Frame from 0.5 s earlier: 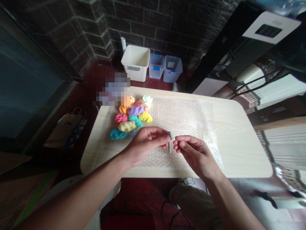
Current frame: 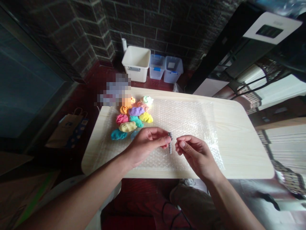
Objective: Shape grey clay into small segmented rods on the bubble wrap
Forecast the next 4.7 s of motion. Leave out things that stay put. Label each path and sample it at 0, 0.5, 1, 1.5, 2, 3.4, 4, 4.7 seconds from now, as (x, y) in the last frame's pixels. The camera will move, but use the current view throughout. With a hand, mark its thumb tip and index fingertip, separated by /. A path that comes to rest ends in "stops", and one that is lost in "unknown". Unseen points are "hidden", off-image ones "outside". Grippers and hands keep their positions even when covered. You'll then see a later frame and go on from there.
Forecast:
left hand: (173, 139)/(171, 139) (174, 140)/(171, 138) (176, 143)/(173, 140) (176, 144)/(174, 140) (175, 143)/(174, 140) (175, 144)/(173, 144) (176, 146)/(175, 146) (175, 145)/(174, 143)
right hand: (181, 144)/(179, 141) (180, 145)/(180, 142) (175, 150)/(177, 146) (175, 147)/(177, 142) (177, 146)/(176, 146) (174, 150)/(175, 146) (175, 152)/(175, 140) (173, 149)/(173, 147)

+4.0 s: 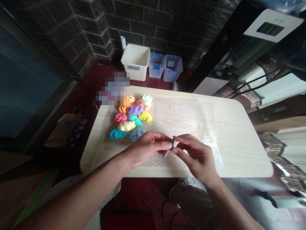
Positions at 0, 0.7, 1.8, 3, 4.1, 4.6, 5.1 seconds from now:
small segmented grey clay rod: (170, 148) (173, 142) (172, 147) (179, 143) stops
lump of grey clay: hidden hidden hidden (165, 143) (167, 148) stops
left hand: (175, 145)/(174, 145) (174, 144)/(173, 142) (173, 139)/(172, 139) (164, 146)/(166, 147) (172, 154)/(173, 150) (171, 156)/(172, 150) (173, 151)/(175, 150)
right hand: (174, 151)/(174, 139) (172, 148)/(173, 146) (176, 150)/(179, 143) (180, 141)/(177, 138) (177, 152)/(173, 146) (176, 153)/(174, 156) (177, 154)/(174, 151)

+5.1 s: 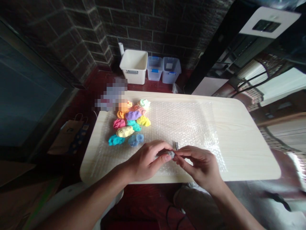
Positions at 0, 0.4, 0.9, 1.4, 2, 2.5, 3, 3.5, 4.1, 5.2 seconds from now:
lump of grey clay: (168, 154) (168, 155) (167, 153) (168, 153) (165, 154) (165, 156) (162, 154) (159, 144) (161, 147) hidden
left hand: (171, 156)/(174, 155) (171, 158)/(174, 155) (171, 158)/(173, 154) (171, 157)/(175, 152) (172, 155)/(171, 158) (171, 159)/(173, 159) (166, 157)/(167, 160) (159, 150)/(164, 151) (167, 154)/(172, 145) (177, 157)/(174, 149)
right hand: (176, 159)/(173, 156) (175, 159)/(174, 158) (174, 156)/(172, 156) (173, 156)/(172, 155) (177, 160)/(172, 155) (176, 160)/(171, 159) (190, 146)/(188, 157) (192, 136)/(189, 139) (185, 141)/(187, 144) (173, 149)/(181, 148)

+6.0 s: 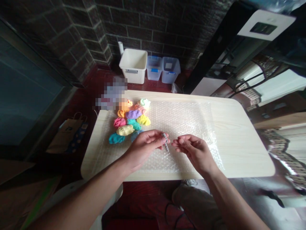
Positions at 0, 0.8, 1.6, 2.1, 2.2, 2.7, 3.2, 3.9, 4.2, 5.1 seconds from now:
small segmented grey clay rod: (166, 142) (164, 140) (164, 141) (164, 141) (164, 141) (166, 143) (170, 146) stops
left hand: (169, 139)/(169, 138) (167, 137)/(166, 135) (167, 137)/(167, 136) (167, 138)/(167, 137) (167, 138)/(167, 137) (170, 142)/(168, 139) (172, 144)/(170, 140) (173, 146)/(169, 141) (174, 146)/(170, 143) (173, 147)/(172, 144)
right hand: (180, 140)/(180, 140) (198, 149)/(194, 154) (195, 155)/(195, 154) (192, 151)/(190, 150) (193, 152)/(192, 152) (184, 150)/(184, 148) (175, 150)/(176, 151) (174, 149)/(174, 150) (175, 149)/(174, 151) (174, 149)/(173, 153)

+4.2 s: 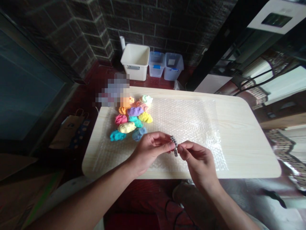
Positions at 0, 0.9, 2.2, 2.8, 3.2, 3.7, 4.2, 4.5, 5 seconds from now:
small segmented grey clay rod: (175, 146) (175, 147) (174, 152) (178, 149) (172, 152) (179, 143) (180, 147) stops
lump of grey clay: hidden hidden hidden hidden hidden (154, 143) (162, 143) (167, 150) (169, 177)
left hand: (178, 145)/(173, 142) (177, 146)/(175, 143) (176, 150)/(179, 154) (179, 151)/(177, 146) (176, 145)/(177, 151) (161, 141)/(165, 136) (163, 147)/(166, 143) (170, 155)/(173, 150) (178, 168)/(174, 176)
right hand: (178, 148)/(177, 151) (177, 148)/(176, 152) (176, 154)/(175, 144) (181, 149)/(180, 149) (180, 149)/(178, 146) (184, 145)/(183, 144) (186, 148)/(186, 150) (196, 152)/(189, 144) (188, 182)/(176, 169)

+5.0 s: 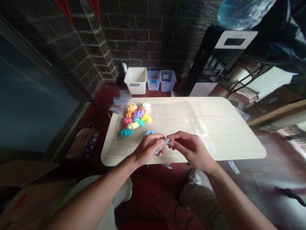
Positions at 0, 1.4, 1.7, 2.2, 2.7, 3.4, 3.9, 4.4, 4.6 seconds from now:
lump of grey clay: (162, 146) (152, 147) (155, 144) (157, 141) (158, 140) (153, 137) hidden hidden hidden
left hand: (167, 140)/(166, 149) (163, 135)/(164, 143) (164, 135)/(163, 143) (162, 141)/(159, 144) (160, 141)/(161, 142) (159, 136)/(159, 141) (159, 140)/(157, 144) (160, 137)/(158, 141) (159, 138)/(159, 140)
right hand: (171, 143)/(165, 139) (165, 138)/(160, 136) (166, 137)/(161, 135) (160, 137)/(161, 140) (160, 137)/(162, 139) (164, 139)/(160, 139) (175, 123)/(176, 122) (169, 126)/(169, 128) (171, 125)/(170, 126)

